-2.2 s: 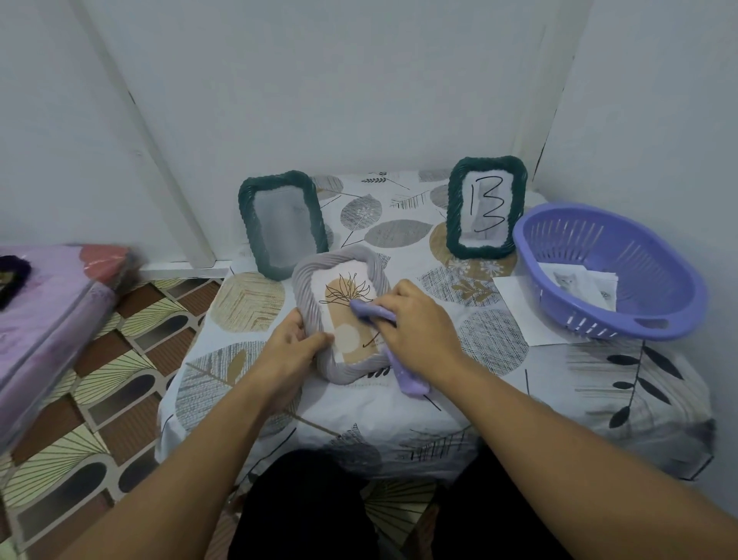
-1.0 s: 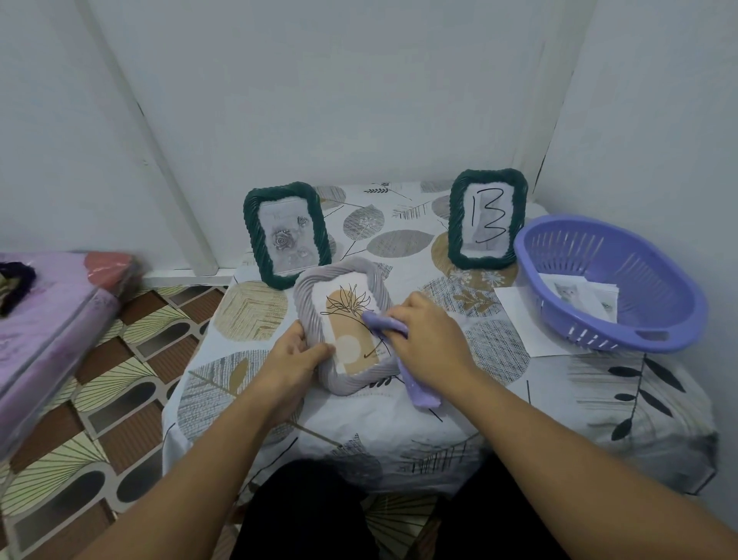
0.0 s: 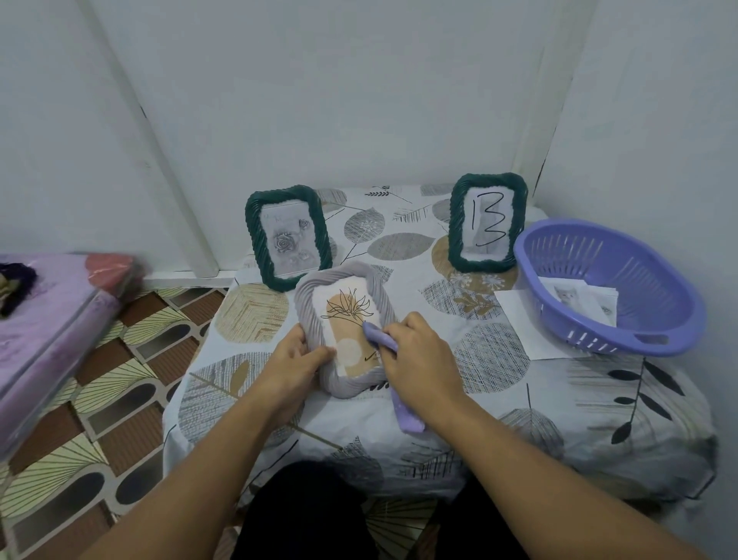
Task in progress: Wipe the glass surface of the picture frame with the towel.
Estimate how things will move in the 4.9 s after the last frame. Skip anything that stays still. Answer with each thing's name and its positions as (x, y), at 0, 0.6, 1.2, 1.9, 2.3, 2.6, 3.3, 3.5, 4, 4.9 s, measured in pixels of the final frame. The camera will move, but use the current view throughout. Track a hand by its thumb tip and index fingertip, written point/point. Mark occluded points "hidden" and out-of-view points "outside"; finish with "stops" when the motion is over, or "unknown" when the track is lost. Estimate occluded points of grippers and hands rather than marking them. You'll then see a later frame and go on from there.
grey picture frame with flower print: (346, 329) (347, 328) (346, 329) (346, 329) (346, 330) (344, 331) (342, 328) (343, 328) (344, 327) (320, 320)
purple towel: (397, 387) (404, 386) (407, 393) (404, 393) (398, 396) (397, 386) (367, 379) (362, 361) (380, 376) (408, 297)
left hand: (331, 353)/(332, 327) (331, 353)/(332, 327) (332, 354)/(332, 328) (332, 354)/(333, 328) (330, 356)/(333, 329) (331, 355)/(333, 328) (329, 355)/(335, 332) (330, 355)/(335, 328) (331, 354)/(335, 327) (300, 342)/(301, 322)
right hand: (378, 340)/(387, 349) (383, 337)/(386, 349) (378, 342)/(383, 351) (374, 340)/(380, 349) (363, 346)/(370, 354) (369, 332)/(372, 339) (330, 327)/(335, 334) (327, 310)/(328, 316) (340, 325)/(346, 331) (423, 274)/(420, 269)

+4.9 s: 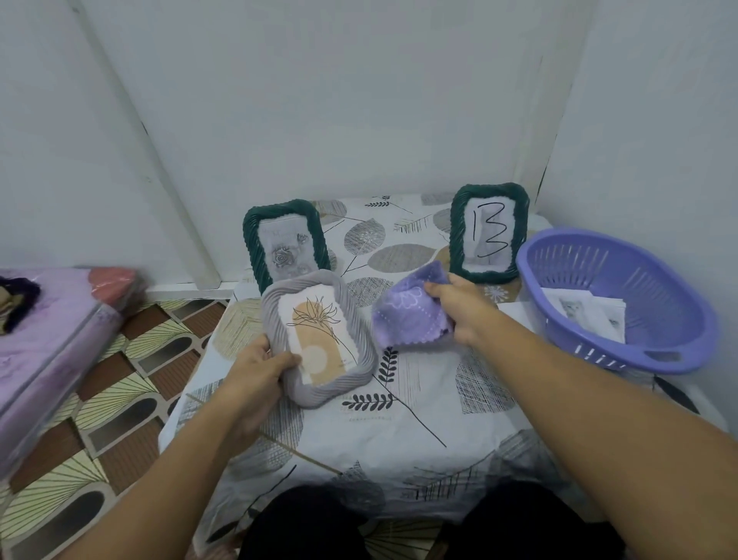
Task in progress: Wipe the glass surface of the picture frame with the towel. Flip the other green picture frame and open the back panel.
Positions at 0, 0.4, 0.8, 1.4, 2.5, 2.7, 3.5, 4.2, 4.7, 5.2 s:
grey picture frame with flower print: (318, 337) (326, 326) (344, 298) (357, 307) (387, 241) (392, 239) (383, 244) stops
purple towel: (409, 309) (414, 329) (432, 325) stops
green picture frame with scribbled glass: (488, 233) (488, 233) (488, 233) (488, 233) (488, 233) (488, 233) (488, 233) (488, 233) (487, 232) (481, 211)
left hand: (298, 361)/(299, 340) (305, 349)/(308, 327) (320, 319)/(327, 294) (330, 316)/(339, 300) (358, 237)/(372, 242) (367, 236)/(381, 238) (362, 241)/(368, 247) (424, 200)/(423, 203) (464, 215)/(448, 211) (453, 200)/(451, 190)
right hand: (423, 288)/(420, 283) (425, 303)/(441, 280) (380, 264)/(358, 293) (398, 267)/(374, 291) (408, 242)/(401, 235) (409, 237)/(404, 238) (399, 245)/(396, 248) (471, 213)/(474, 196) (519, 235)/(530, 218) (518, 211)/(514, 204)

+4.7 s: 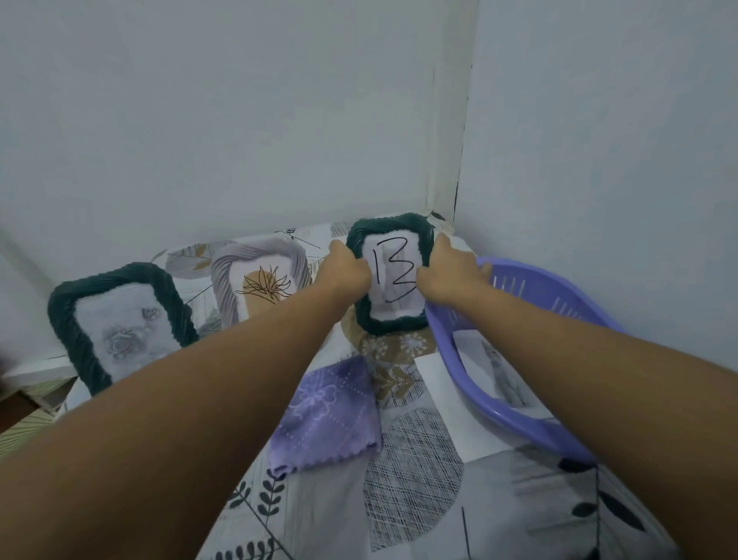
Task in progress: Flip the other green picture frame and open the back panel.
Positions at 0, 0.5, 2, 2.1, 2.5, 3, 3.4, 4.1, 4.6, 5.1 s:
purple towel: (329, 416) (329, 416) (329, 416) (329, 416) (329, 416) (329, 416) (329, 416) (326, 410) (311, 436) (311, 436)
green picture frame with scribbled glass: (392, 272) (378, 252) (184, 426) (155, 425) (140, 462) (195, 498) (209, 499) (220, 499) stops
brown cardboard back panel: hidden hidden hidden hidden (133, 441) (191, 499) (205, 498) (217, 498) (213, 501) (213, 503)
left hand: (360, 257)/(344, 252) (341, 244)/(337, 230) (98, 411)/(111, 399) (96, 398)/(113, 406) (98, 430)/(104, 434) (129, 454)/(144, 452) (147, 448)/(145, 436) (149, 453)/(152, 454) (147, 451)/(151, 460) (158, 447)/(150, 462)
right hand: (427, 274)/(438, 251) (420, 249)/(415, 240) (200, 404)/(186, 404) (166, 425)/(157, 396) (103, 496)/(135, 409) (233, 446)/(241, 431) (253, 440)/(261, 440) (299, 409)/(297, 395) (238, 419)/(246, 414) (238, 417)/(251, 421)

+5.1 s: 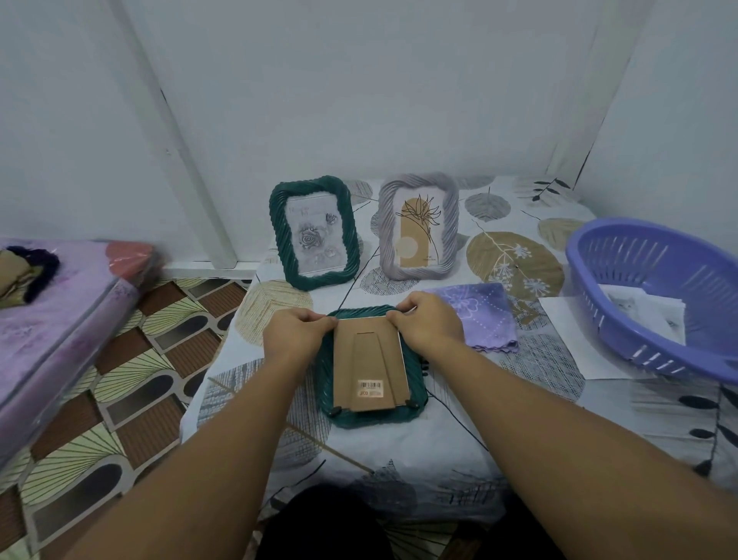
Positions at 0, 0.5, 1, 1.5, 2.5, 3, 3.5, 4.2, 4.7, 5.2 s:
brown cardboard back panel: (369, 364) (369, 363) (369, 363) (369, 363) (370, 349) stops
left hand: (336, 315)/(330, 323) (322, 316)/(326, 319) (320, 315)/(324, 318) (321, 315)/(325, 319) (329, 335)/(318, 344) (332, 400)/(335, 398) (331, 401)/(341, 395) (331, 397)/(346, 403) stops
right hand: (391, 309)/(399, 315) (392, 309)/(399, 315) (396, 310)/(397, 315) (402, 308)/(398, 313) (406, 318)/(418, 328) (411, 389)/(408, 385) (408, 392)/(407, 387) (408, 390)/(407, 386) (411, 392)/(403, 391) (414, 391)/(402, 404)

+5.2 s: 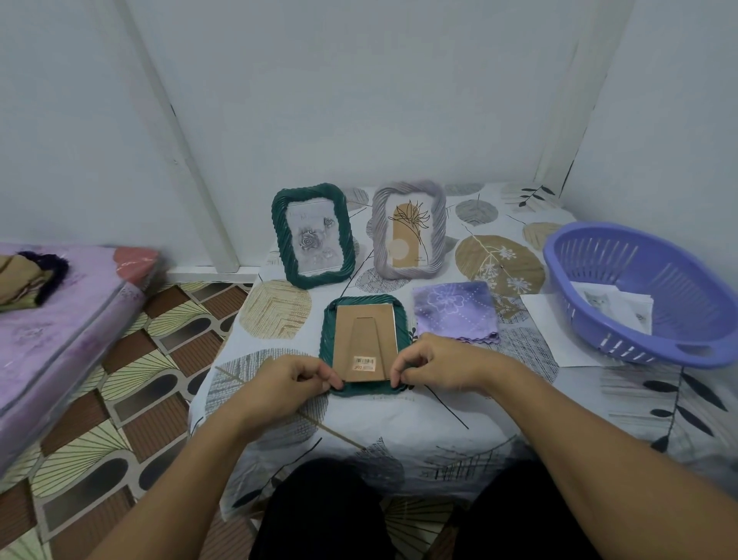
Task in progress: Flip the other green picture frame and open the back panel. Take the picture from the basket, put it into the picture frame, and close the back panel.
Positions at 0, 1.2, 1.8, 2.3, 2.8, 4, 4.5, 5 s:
brown cardboard back panel: (364, 342) (357, 341) (356, 336) (357, 338) (357, 335) (363, 322) (432, 324) (448, 334)
left hand: (325, 384)/(340, 388) (328, 334)/(322, 335) (334, 324)/(331, 331) (340, 335)/(331, 336) (341, 329)/(331, 338) (320, 321)/(316, 324) (327, 337)/(321, 344) (331, 338)/(323, 344)
right hand: (402, 377)/(392, 388) (344, 340)/(375, 308) (338, 327)/(377, 305) (340, 330)/(377, 307) (341, 330)/(377, 310) (366, 310)/(382, 294) (432, 312)/(440, 296) (445, 324)/(459, 325)

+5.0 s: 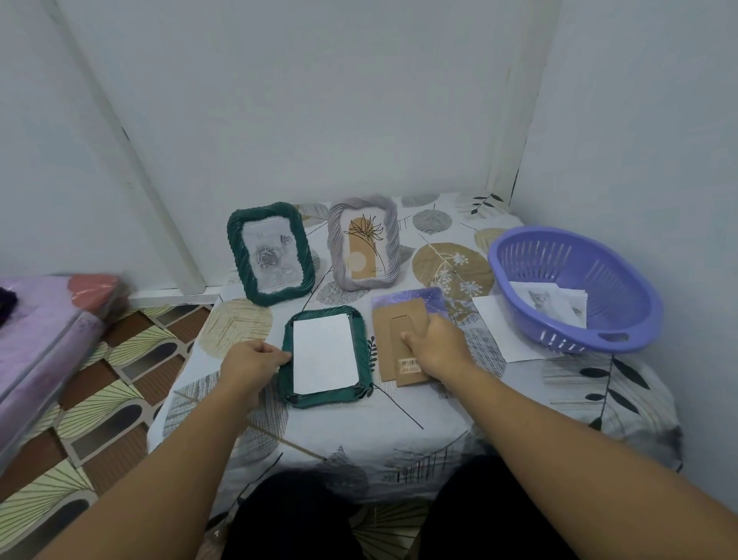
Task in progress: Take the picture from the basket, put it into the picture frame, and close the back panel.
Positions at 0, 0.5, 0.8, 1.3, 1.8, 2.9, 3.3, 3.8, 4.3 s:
blank white paper sheet: (324, 353) (324, 353) (310, 353) (312, 350) (317, 344) (474, 300) (505, 317) (524, 319) (514, 332)
purple plastic basket: (574, 290) (574, 290) (574, 290) (574, 290) (574, 290) (566, 287) (569, 284) (569, 285) (559, 287)
left hand: (291, 353)/(284, 360) (292, 341)/(275, 347) (316, 350)/(286, 350) (322, 357)/(295, 351) (309, 340)/(299, 350) (436, 296)/(427, 307) (465, 312)/(460, 322) (495, 318)/(490, 321) (486, 303)/(476, 305)
right hand: (401, 331)/(415, 331) (351, 329)/(360, 323) (337, 355)/(351, 335) (335, 359)/(352, 338) (335, 356)/(355, 338) (511, 293)/(529, 282) (553, 310)/(552, 318) (546, 309)/(548, 317) (546, 325)/(544, 329)

